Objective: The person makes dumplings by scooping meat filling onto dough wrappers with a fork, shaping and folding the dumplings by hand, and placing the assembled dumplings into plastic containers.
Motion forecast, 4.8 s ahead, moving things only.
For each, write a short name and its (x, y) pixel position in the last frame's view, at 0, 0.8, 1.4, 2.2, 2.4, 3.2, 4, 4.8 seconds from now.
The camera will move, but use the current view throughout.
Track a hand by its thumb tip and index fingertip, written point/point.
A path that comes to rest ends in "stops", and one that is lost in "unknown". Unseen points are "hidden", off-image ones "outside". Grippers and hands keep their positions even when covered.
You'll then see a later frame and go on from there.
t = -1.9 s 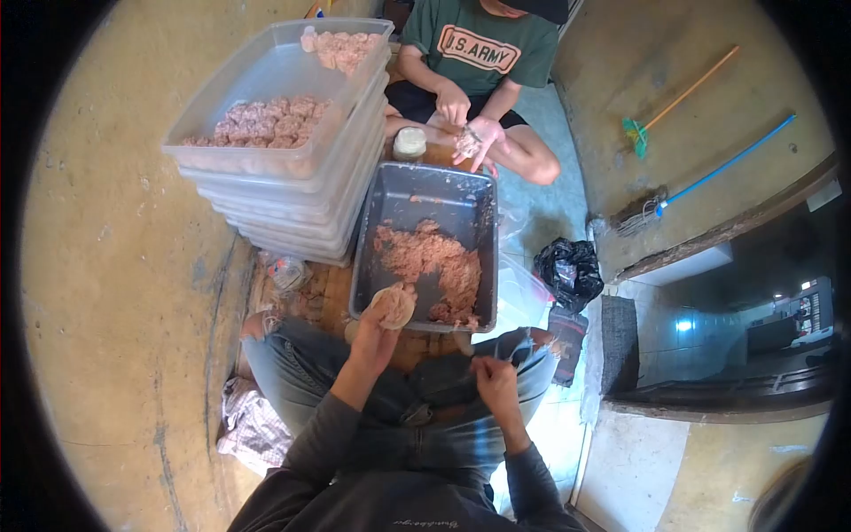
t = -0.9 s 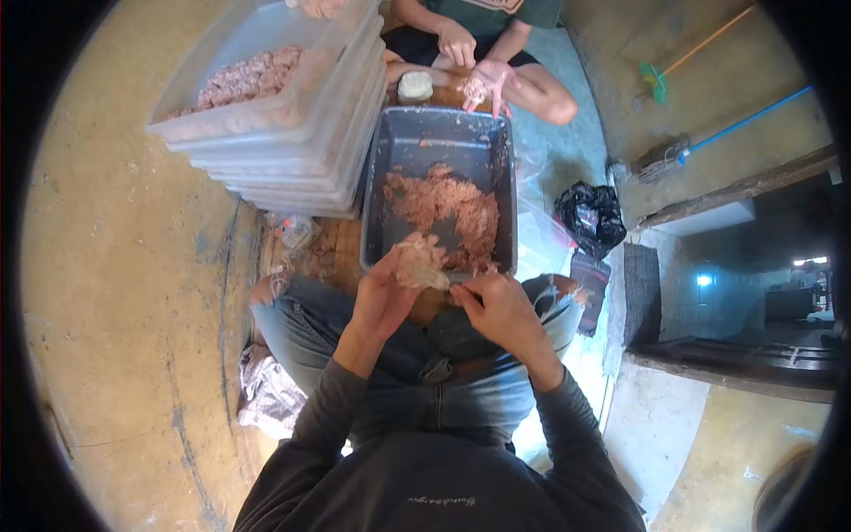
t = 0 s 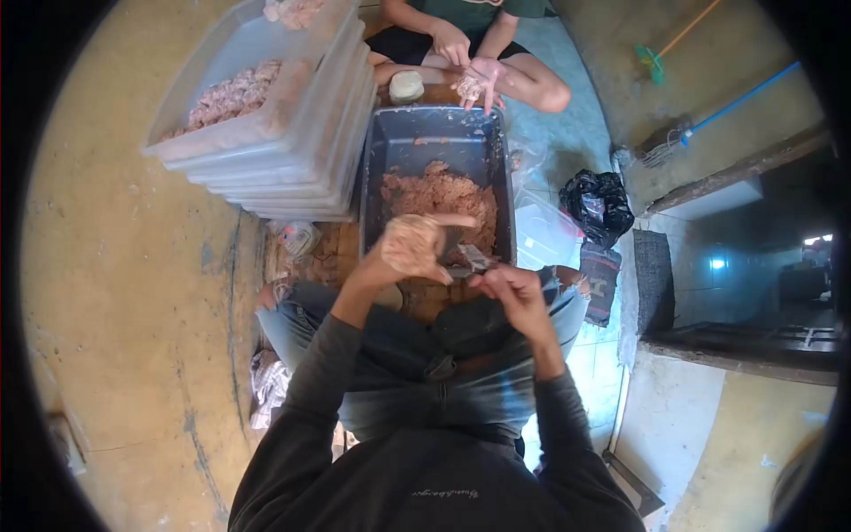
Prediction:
metal fork with dark handle: (479, 263) (443, 250) (422, 287) (411, 281) (425, 276) (422, 285) (454, 295) (443, 293)
dumpling wrapper with meat filling: (411, 245) (392, 252) (375, 267) (374, 267) (377, 259) (406, 272) (421, 272) (412, 277)
left hand: (446, 266)/(445, 230) (429, 282)/(443, 239) (401, 311)/(436, 233) (406, 307)/(430, 255) (413, 281)/(412, 269) (428, 290)/(412, 277) (446, 309)/(457, 262) (432, 279)/(421, 267)
right hand: (482, 276)/(475, 285) (454, 269)/(456, 271) (443, 297)/(446, 299) (427, 301)/(428, 301) (443, 289)/(448, 287) (447, 293)/(466, 298) (483, 303)/(486, 303) (465, 306)/(474, 311)

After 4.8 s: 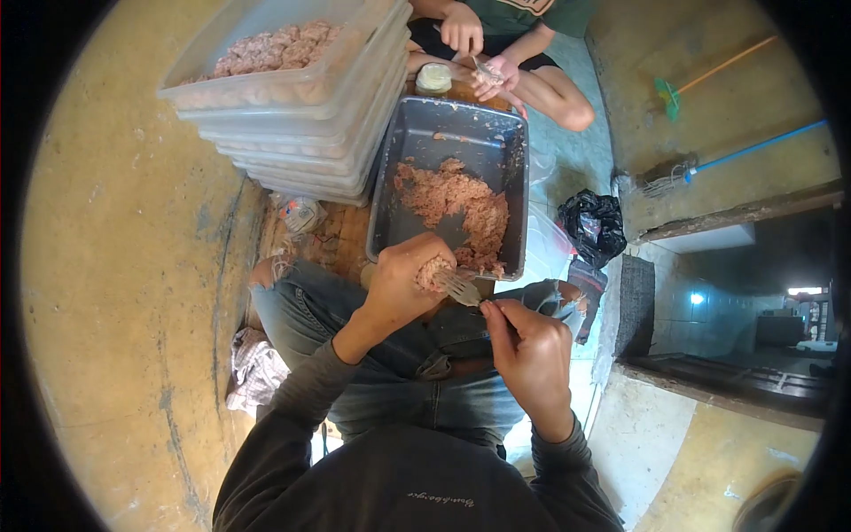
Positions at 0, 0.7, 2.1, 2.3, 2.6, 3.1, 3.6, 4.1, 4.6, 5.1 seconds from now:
metal fork with dark handle: (469, 295) (487, 289) (472, 283) (456, 306) (461, 318) (458, 300) (465, 290) (471, 287) (538, 285) (511, 296)
dumpling wrapper with meat filling: (435, 274) (411, 254) (423, 278) (428, 284) (416, 289) (421, 296) (428, 286) (425, 274) (378, 204) (206, 26)
left hand: (454, 278)/(446, 265) (442, 263)/(435, 234) (453, 296)/(438, 280) (458, 312)/(443, 294) (439, 321)/(431, 304) (461, 328)/(474, 281) (468, 309)/(467, 259) (465, 289)/(447, 270) (382, 245)/(405, 177) (201, 49)/(227, 20)
right hand: (491, 311)/(498, 316) (492, 309)/(491, 284) (491, 302)/(499, 305) (487, 307)/(489, 304) (492, 322)/(495, 316) (479, 314)/(485, 306) (493, 308)/(503, 310) (494, 307)/(506, 311) (551, 310)/(544, 324) (522, 314)/(517, 324)

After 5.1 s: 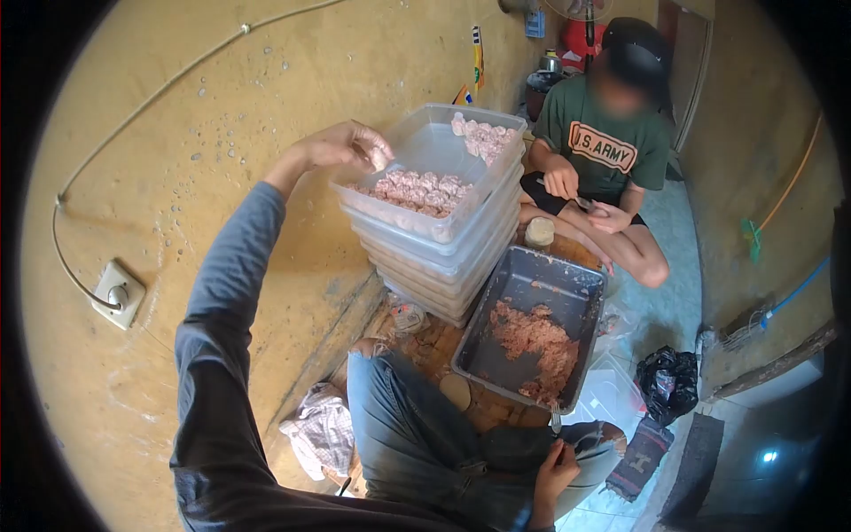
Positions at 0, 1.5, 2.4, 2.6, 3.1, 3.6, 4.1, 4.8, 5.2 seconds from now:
metal fork with dark handle: (556, 424) hidden hidden hidden hidden (516, 333) (542, 357) (521, 384) (519, 381)
round dumpling wrapper with meat filling: (455, 391) (455, 391) (467, 398) (467, 418) (510, 408) (487, 391) (489, 357) (501, 368) (497, 361)
left hand: (371, 173)/(391, 158) (464, 402)/(467, 396) (465, 411)/(467, 407) (468, 417)/(471, 412) (510, 411)/(511, 405) (483, 379)/(493, 379) (482, 348)/(486, 347) (505, 375)/(514, 363) (501, 358)/(510, 349)
right hand: (560, 441)/(554, 450) (549, 378)/(549, 383) (526, 341)/(531, 345) (518, 336)/(525, 340) (528, 335)/(534, 335) (526, 337)/(527, 340) (552, 367)/(552, 372) (523, 390)/(523, 394) (527, 400)/(530, 403)

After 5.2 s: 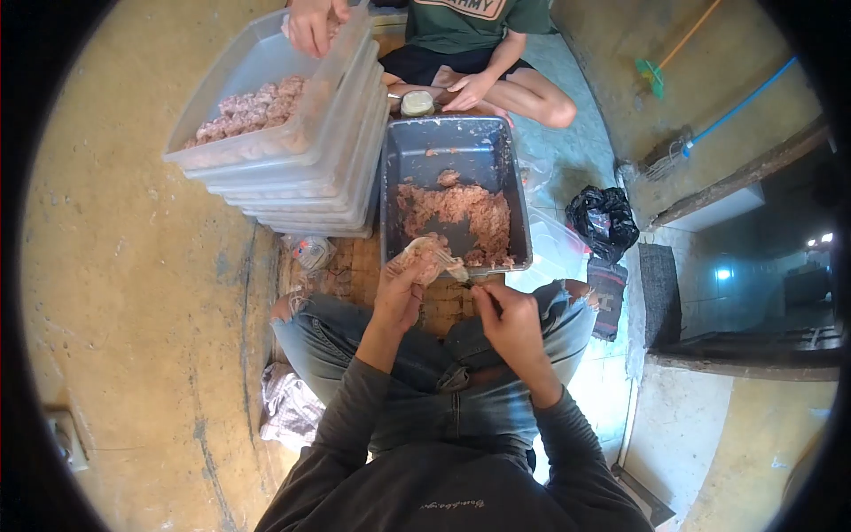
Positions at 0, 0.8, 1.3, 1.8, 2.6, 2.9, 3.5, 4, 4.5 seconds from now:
metal fork with dark handle: (459, 273) (542, 275) (460, 284) (470, 278) (510, 289) (463, 270) (466, 278) (450, 276) (435, 273)
round dumpling wrapper with meat filling: (424, 259) (433, 262) (437, 272) (439, 272) (412, 262) (432, 267) (439, 264) (425, 256) (406, 249)
left hand: (426, 255)/(432, 239) (421, 254)/(437, 243) (430, 268)/(440, 254) (443, 268)/(451, 247) (420, 259)/(419, 244) (442, 262)/(444, 245) (422, 249)/(448, 244) (412, 250)/(431, 232) (374, 273)/(406, 225)
right hand: (478, 291)/(482, 292) (559, 297)/(557, 285) (480, 295)/(481, 296) (483, 298)/(485, 294) (521, 303)/(517, 306) (479, 291)/(480, 288) (485, 292)/(486, 297) (466, 288)/(467, 292) (465, 293)/(460, 292)

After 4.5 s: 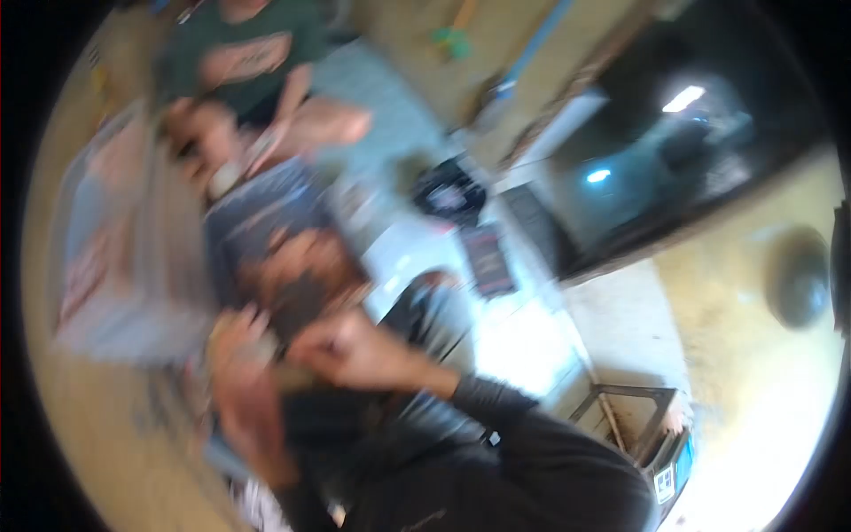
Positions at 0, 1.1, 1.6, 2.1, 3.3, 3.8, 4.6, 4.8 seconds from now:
metal fork with dark handle: (270, 348) (301, 355) (294, 360) (283, 341) (288, 359) (306, 347) (290, 355) (301, 357)
round dumpling wrapper with meat filling: (237, 340) (265, 362) (249, 368) (254, 340) (246, 357) (248, 335) (276, 365) (280, 377)
left hand: (219, 378)/(228, 319) (306, 372)/(290, 352) (293, 388)/(281, 303) (312, 341)/(269, 319) (281, 379)/(270, 299) (222, 317)/(245, 319) (296, 363)/(274, 361) (309, 375)/(296, 360)
right hand: (303, 352)/(301, 353) (328, 353)/(321, 353) (325, 363)/(331, 363) (311, 357)/(314, 362) (313, 365)/(317, 364) (318, 353)/(322, 352) (311, 352)/(328, 353) (320, 356)/(338, 356)

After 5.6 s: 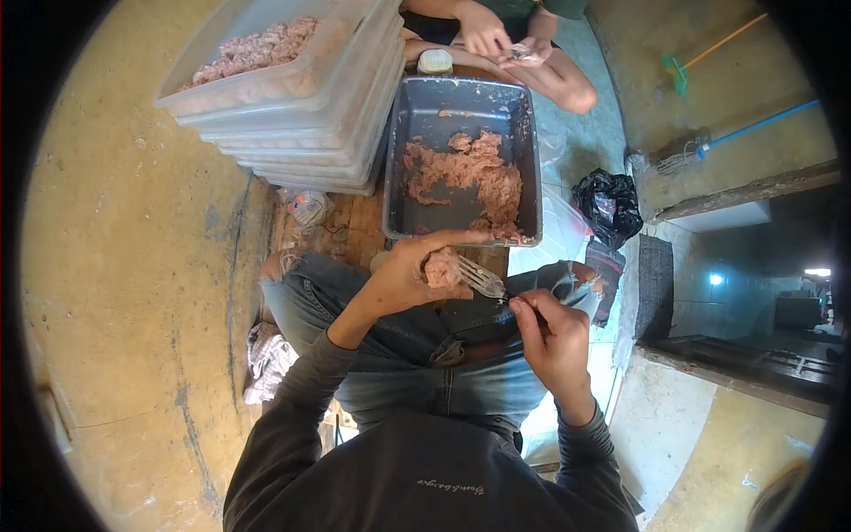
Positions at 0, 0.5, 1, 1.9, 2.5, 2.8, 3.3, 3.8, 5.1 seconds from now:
metal fork with dark handle: (492, 287) (469, 279) (465, 290) (517, 250) (487, 228) (505, 201) (467, 199) (449, 272) (455, 289)
round dumpling wrapper with meat filling: (441, 269) (440, 262) (436, 269) (414, 269) (405, 259) (403, 262) (397, 248) (417, 268) (429, 283)
left hand: (473, 290)/(472, 248) (461, 281)/(451, 266) (459, 289)/(443, 270) (452, 280)/(451, 252) (428, 269)/(424, 246) (430, 273)/(421, 269) (423, 255)/(416, 245) (455, 285)/(436, 270) (461, 309)/(448, 292)
right hand: (507, 302)/(516, 305) (491, 294)/(508, 303) (483, 301)/(499, 310) (536, 259)/(544, 266) (506, 233)/(514, 244) (512, 197)/(521, 201) (484, 199)/(499, 202) (473, 284)/(494, 291) (482, 301)/(502, 312)

